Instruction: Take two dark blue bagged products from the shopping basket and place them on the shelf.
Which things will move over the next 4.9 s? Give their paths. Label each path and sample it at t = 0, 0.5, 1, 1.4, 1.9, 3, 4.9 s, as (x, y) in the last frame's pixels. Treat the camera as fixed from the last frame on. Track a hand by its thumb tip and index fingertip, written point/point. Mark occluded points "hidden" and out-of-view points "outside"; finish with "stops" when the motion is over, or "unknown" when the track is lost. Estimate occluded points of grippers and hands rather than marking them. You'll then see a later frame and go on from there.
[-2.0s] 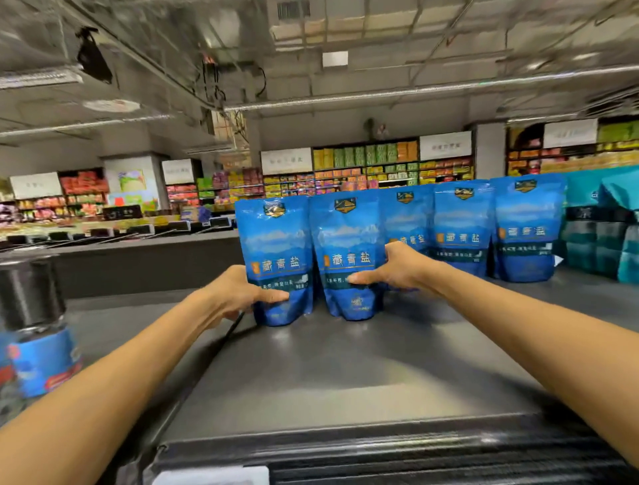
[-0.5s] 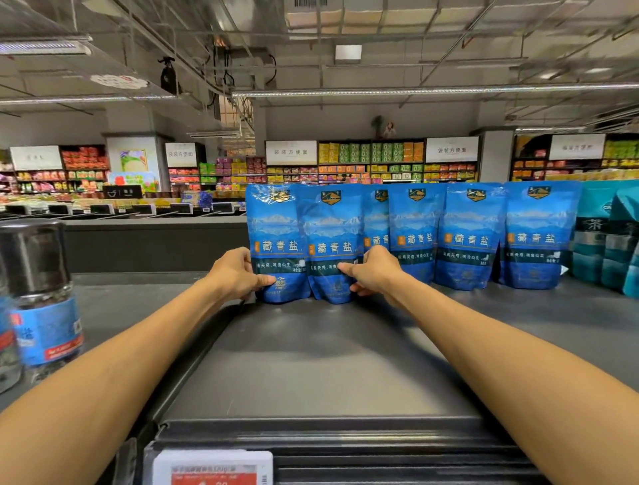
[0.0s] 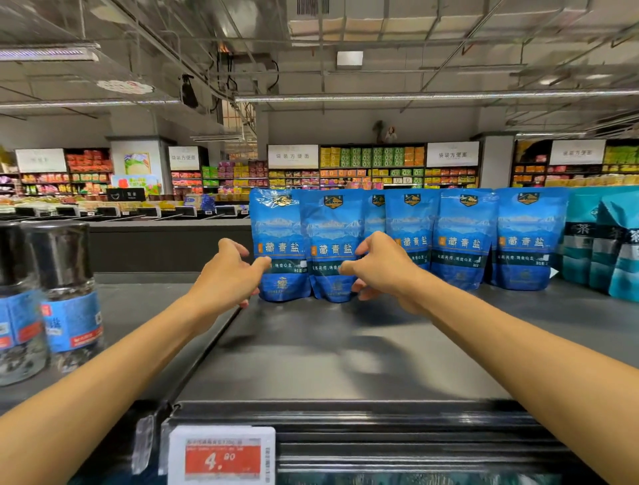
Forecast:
left hand: (267, 254)/(247, 254) (203, 399)/(222, 412) outside unknown
right hand: (339, 267)/(355, 256) (274, 472)/(278, 462) outside outside unknown

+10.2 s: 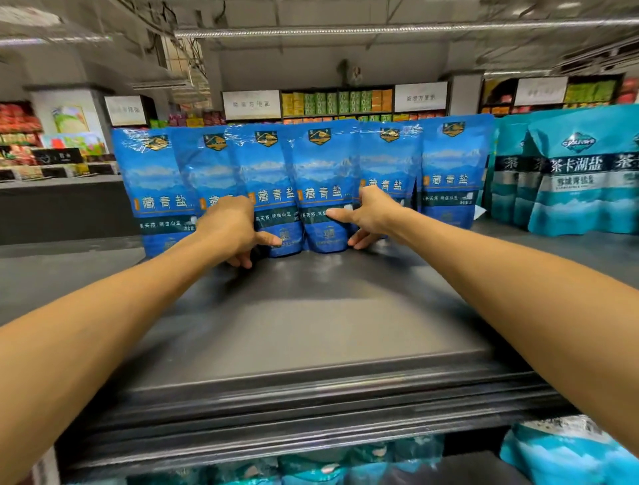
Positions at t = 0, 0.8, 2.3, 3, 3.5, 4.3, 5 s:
dark blue salt bag: (270, 190) (243, 211) hidden hidden hidden hidden hidden
dark blue salt bag: (324, 186) (294, 216) hidden hidden hidden hidden hidden
left hand: (284, 240)/(247, 248) (217, 252)/(207, 290) unknown
right hand: (323, 212)/(350, 208) (267, 312)/(289, 321) unknown

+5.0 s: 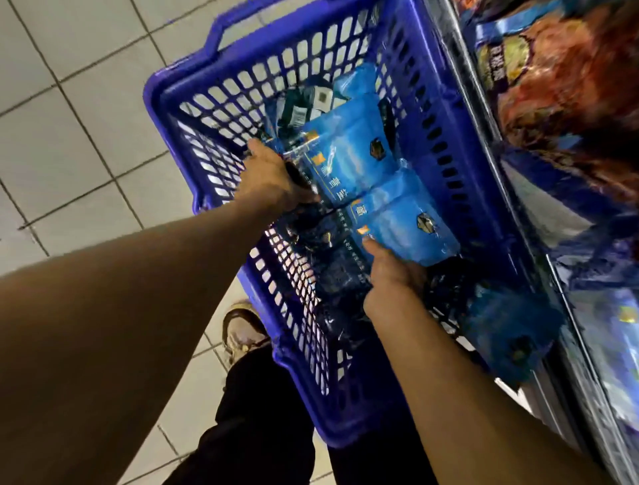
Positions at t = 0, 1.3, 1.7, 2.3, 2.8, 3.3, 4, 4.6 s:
dark blue salt bag: (329, 160) (203, 190) hidden hidden hidden hidden hidden hidden
dark blue salt bag: (384, 230) (385, 342) hidden hidden hidden hidden hidden hidden
left hand: (320, 199)/(261, 157) (229, 262)/(247, 230) unknown
right hand: (367, 238)/(381, 244) (372, 360)/(353, 308) unknown

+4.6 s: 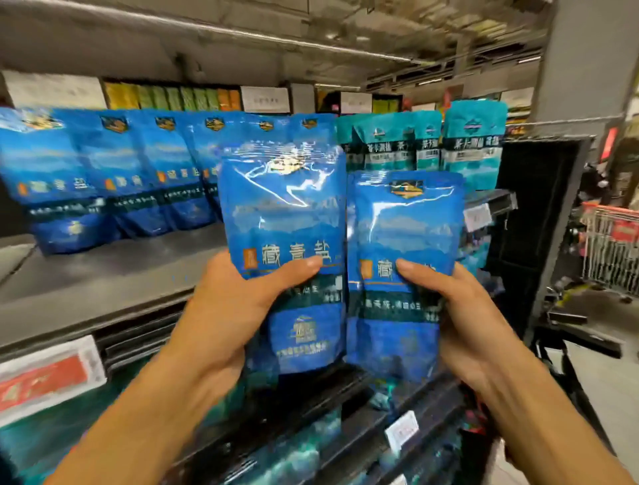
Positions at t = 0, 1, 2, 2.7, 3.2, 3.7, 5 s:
dark blue salt bag: (290, 258) (275, 171) (265, 167) (270, 181) (270, 181) hidden hidden
dark blue salt bag: (402, 273) (335, 160) (311, 160) (343, 135) (343, 135) hidden hidden
left hand: (316, 271)/(313, 241) (300, 197)/(280, 200) (281, 194)/(256, 192) (293, 170)/(283, 197) (239, 429)/(244, 453) outside unknown
right hand: (396, 276)/(380, 253) (337, 185)/(333, 179) (317, 182)/(318, 179) (321, 160)/(327, 168) (302, 406)/(304, 412) outside outside

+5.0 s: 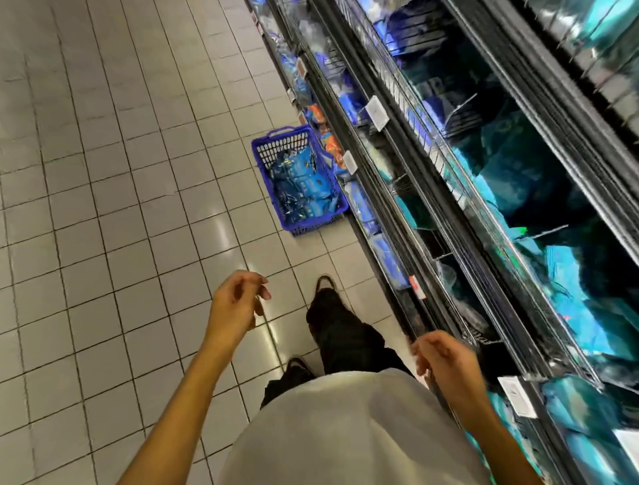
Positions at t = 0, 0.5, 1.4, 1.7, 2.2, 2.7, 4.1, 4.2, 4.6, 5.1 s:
dark blue salt bag: hidden (307, 188) (307, 188) (307, 188) (306, 186) (295, 183) (285, 164) (279, 158) (253, 123) (238, 43)
dark blue salt bag: hidden (333, 199) (333, 199) (333, 199) (333, 199) (336, 196) (304, 178) (304, 172) (283, 119) (282, 32)
left hand: (254, 277)/(267, 283) (221, 192)/(235, 198) (256, 159)/(261, 164) (287, 180)/(286, 186) (305, 198)/(294, 186) (296, 194)/(294, 192) (290, 175)/(288, 172) (286, 169)/(283, 166) (264, 140)/(260, 136) (240, 47)/(246, 63)
right hand: (419, 348)/(414, 351) (358, 173)/(355, 172) (302, 173)/(298, 172) (304, 205)/(307, 210) (324, 207)/(327, 206) (321, 211)/(322, 210) (303, 191)/(313, 200) (309, 182)/(313, 194) (292, 142)/(291, 145) (285, 93)/(292, 82)

